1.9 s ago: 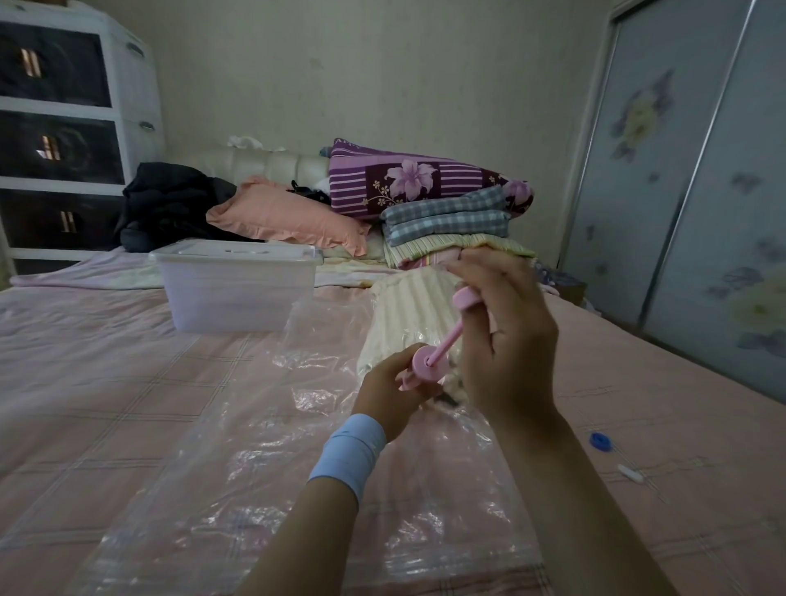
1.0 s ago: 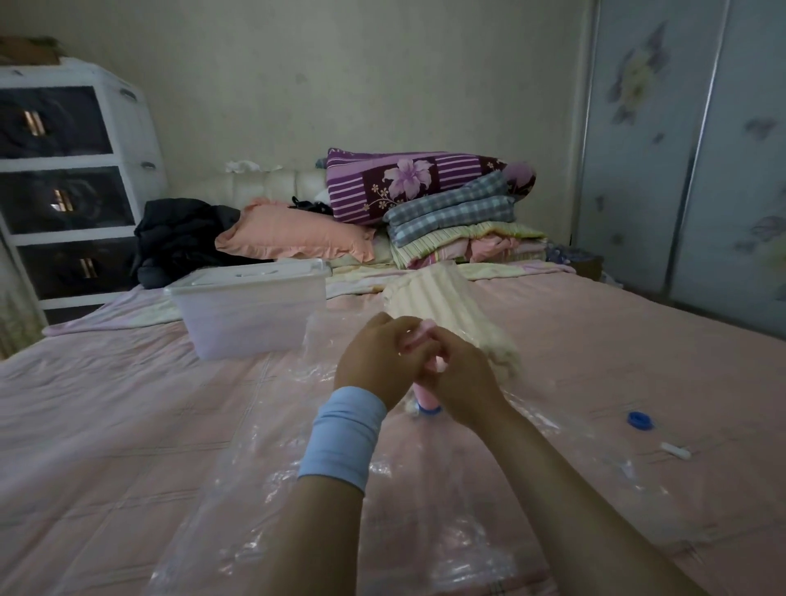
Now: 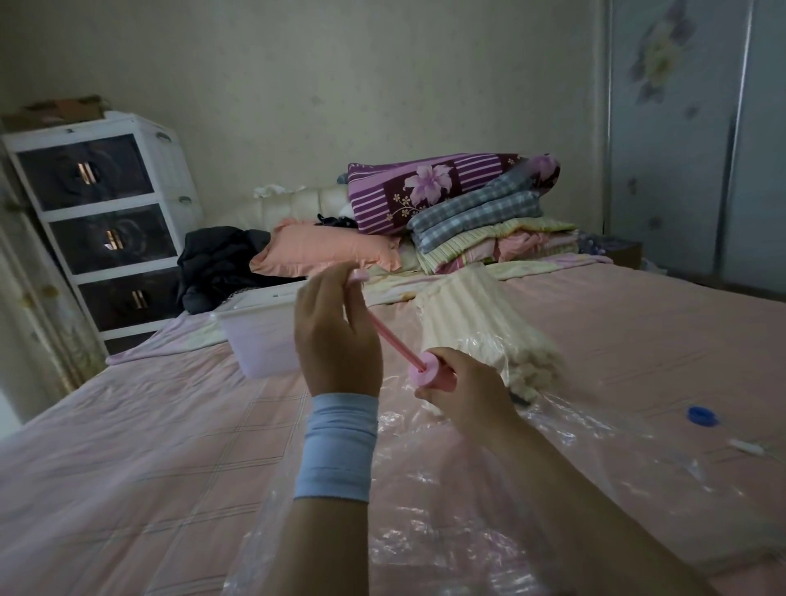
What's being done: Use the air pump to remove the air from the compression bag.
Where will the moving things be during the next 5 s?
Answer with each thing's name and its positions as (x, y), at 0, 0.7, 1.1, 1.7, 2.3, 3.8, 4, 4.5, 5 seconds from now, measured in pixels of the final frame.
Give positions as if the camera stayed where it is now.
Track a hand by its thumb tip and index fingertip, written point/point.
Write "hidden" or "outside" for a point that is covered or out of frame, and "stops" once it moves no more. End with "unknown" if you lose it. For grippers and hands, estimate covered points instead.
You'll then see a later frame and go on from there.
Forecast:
left hand: (349, 281)/(352, 269) (413, 360)/(424, 342) (365, 301)/(373, 289) (379, 316)/(388, 306) (404, 343)/(413, 339) (357, 299)/(364, 283) (409, 358)/(423, 358) (419, 353)/(425, 339) (408, 329)/(419, 320)

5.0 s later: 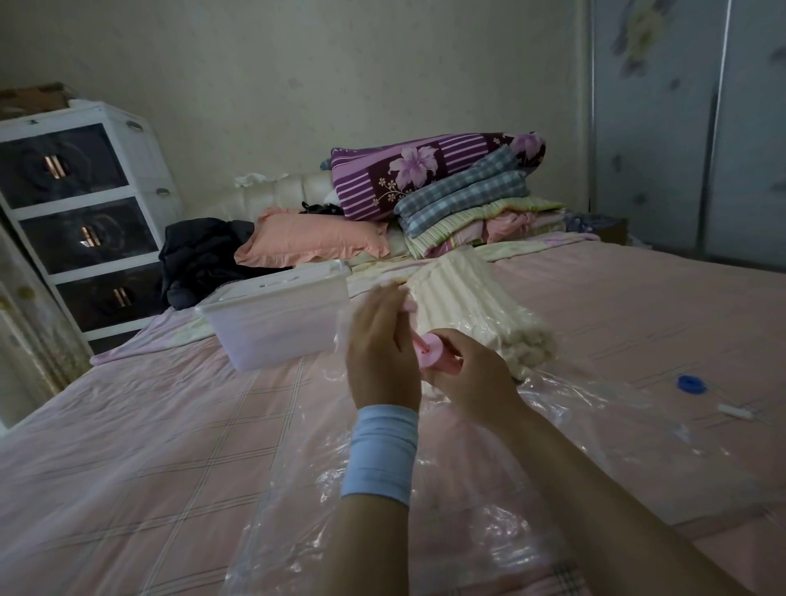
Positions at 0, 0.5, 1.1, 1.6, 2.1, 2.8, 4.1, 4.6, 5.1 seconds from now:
left hand: (397, 310)/(409, 300) (398, 299)/(411, 292) (419, 328)/(434, 335) (410, 311)/(423, 310) (391, 290)/(403, 283) (429, 343)/(437, 351) (399, 288)/(409, 283) (405, 297)/(416, 291) (416, 316)/(426, 319)

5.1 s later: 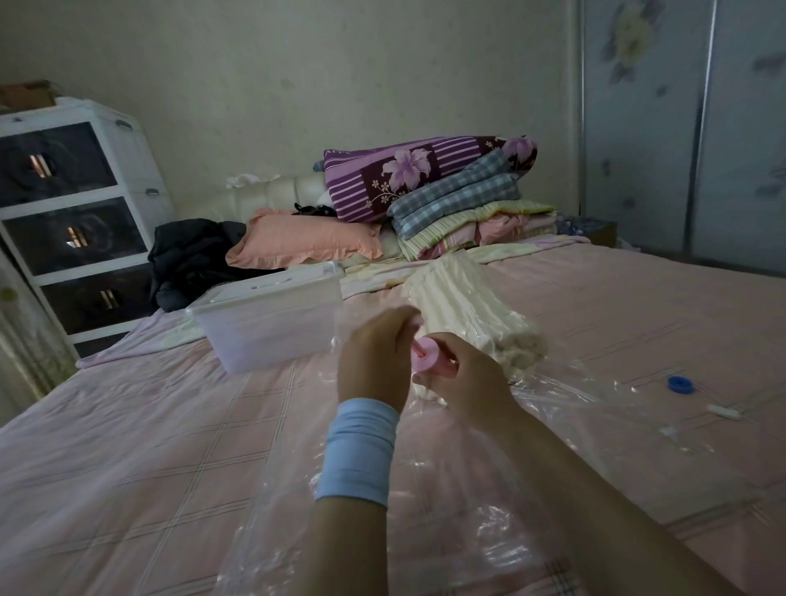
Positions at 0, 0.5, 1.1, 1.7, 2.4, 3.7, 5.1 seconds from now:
pink hand air pump: (429, 356) (429, 362) (429, 355) (444, 366) (475, 357) (489, 345) (477, 362)
left hand: (411, 318)/(421, 321) (416, 339)/(426, 343) (406, 310)/(416, 309) (438, 347)/(444, 339) (491, 354)/(493, 330) (500, 360)/(490, 323) (495, 354)/(495, 330)
right hand: (411, 379)/(422, 345) (409, 379)/(421, 346) (412, 377)/(425, 343) (423, 375)/(426, 352) (483, 335)/(466, 312) (507, 282)/(482, 277) (494, 341)/(476, 337)

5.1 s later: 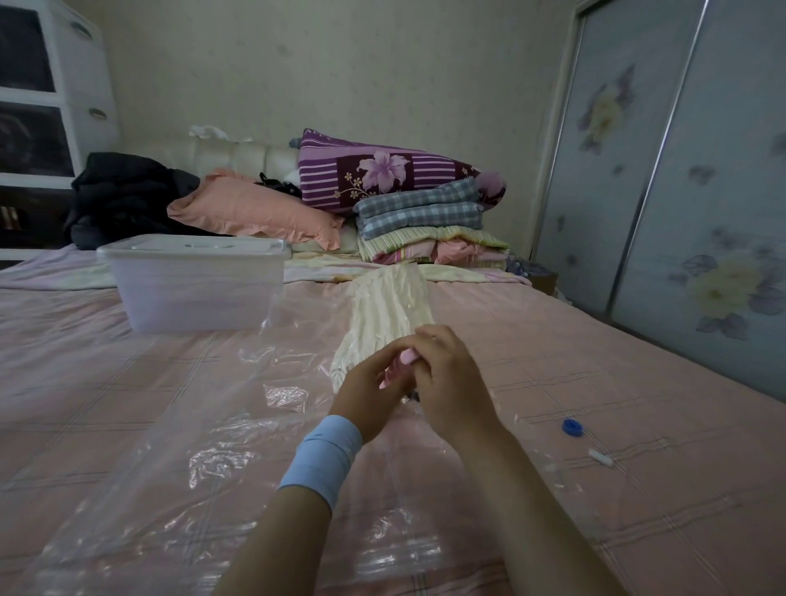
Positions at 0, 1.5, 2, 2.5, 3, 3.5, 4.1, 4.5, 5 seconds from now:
pink hand air pump: (397, 370) (411, 360) (410, 362) (408, 361) (404, 361) (404, 361) (401, 361) stops
right hand: (418, 353)/(402, 345) (444, 310)/(426, 293) (457, 292)/(443, 273) (464, 274)/(450, 256) (464, 269)/(448, 258) (461, 261)/(447, 250) (453, 263)/(443, 250) (420, 302)/(402, 300) (409, 339)/(395, 338)

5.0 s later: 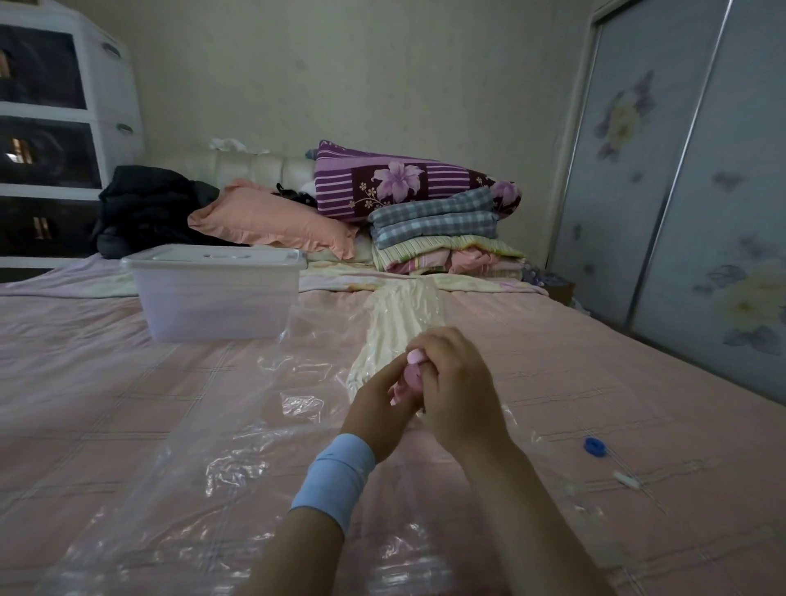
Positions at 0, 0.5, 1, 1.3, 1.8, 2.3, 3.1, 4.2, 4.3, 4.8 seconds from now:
pink hand air pump: (411, 377) (407, 387) (417, 377) (414, 376) (411, 376) (399, 395) (365, 359) stops
left hand: (421, 382)/(428, 356) (424, 382)/(434, 362) (430, 386)/(435, 363) (434, 391)/(427, 355) (428, 388)/(429, 355) (394, 369)/(408, 355) (337, 274)/(341, 268) (333, 268)/(343, 269) (312, 250)/(319, 243) (316, 256)/(322, 250)
right hand: (425, 355)/(411, 352) (421, 365)/(413, 361) (433, 349)/(418, 341) (440, 317)/(424, 308) (434, 333)/(414, 318) (408, 378)/(390, 336) (342, 380)/(358, 345) (345, 381)/(358, 348) stops

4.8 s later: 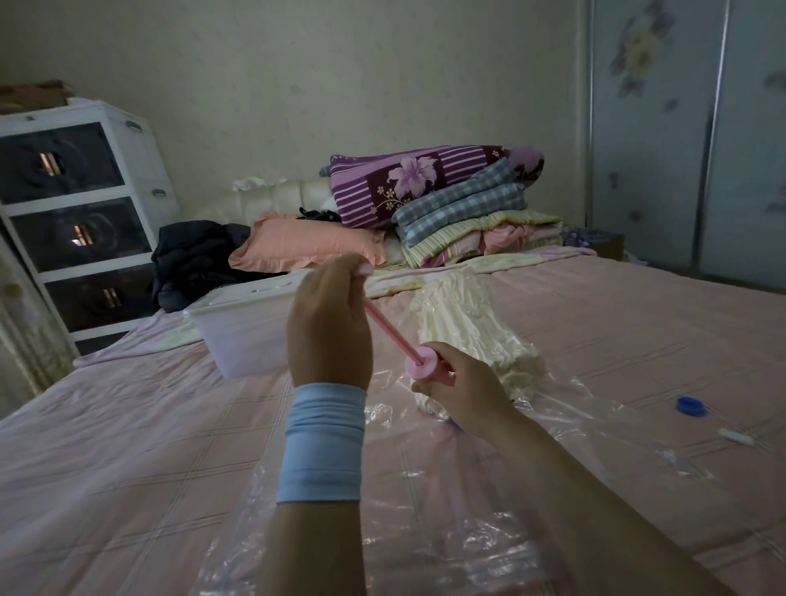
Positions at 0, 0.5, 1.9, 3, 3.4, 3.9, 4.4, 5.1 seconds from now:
pink hand air pump: (425, 364) (419, 367) (419, 373) (418, 371) (423, 376) (428, 380) (424, 370) (464, 380)
left hand: (359, 271)/(362, 264) (385, 308)/(393, 312) (365, 274)/(372, 271) (370, 299)/(381, 296) (411, 354)/(417, 358) (412, 355)/(420, 355) (378, 290)/(384, 283) (471, 368)/(464, 344)
right hand: (412, 386)/(414, 355) (408, 391)/(411, 357) (408, 395)/(412, 362) (410, 397)/(415, 361) (407, 391)/(409, 363) (411, 380)/(409, 367) (409, 394)/(416, 357) (469, 361)/(471, 329)

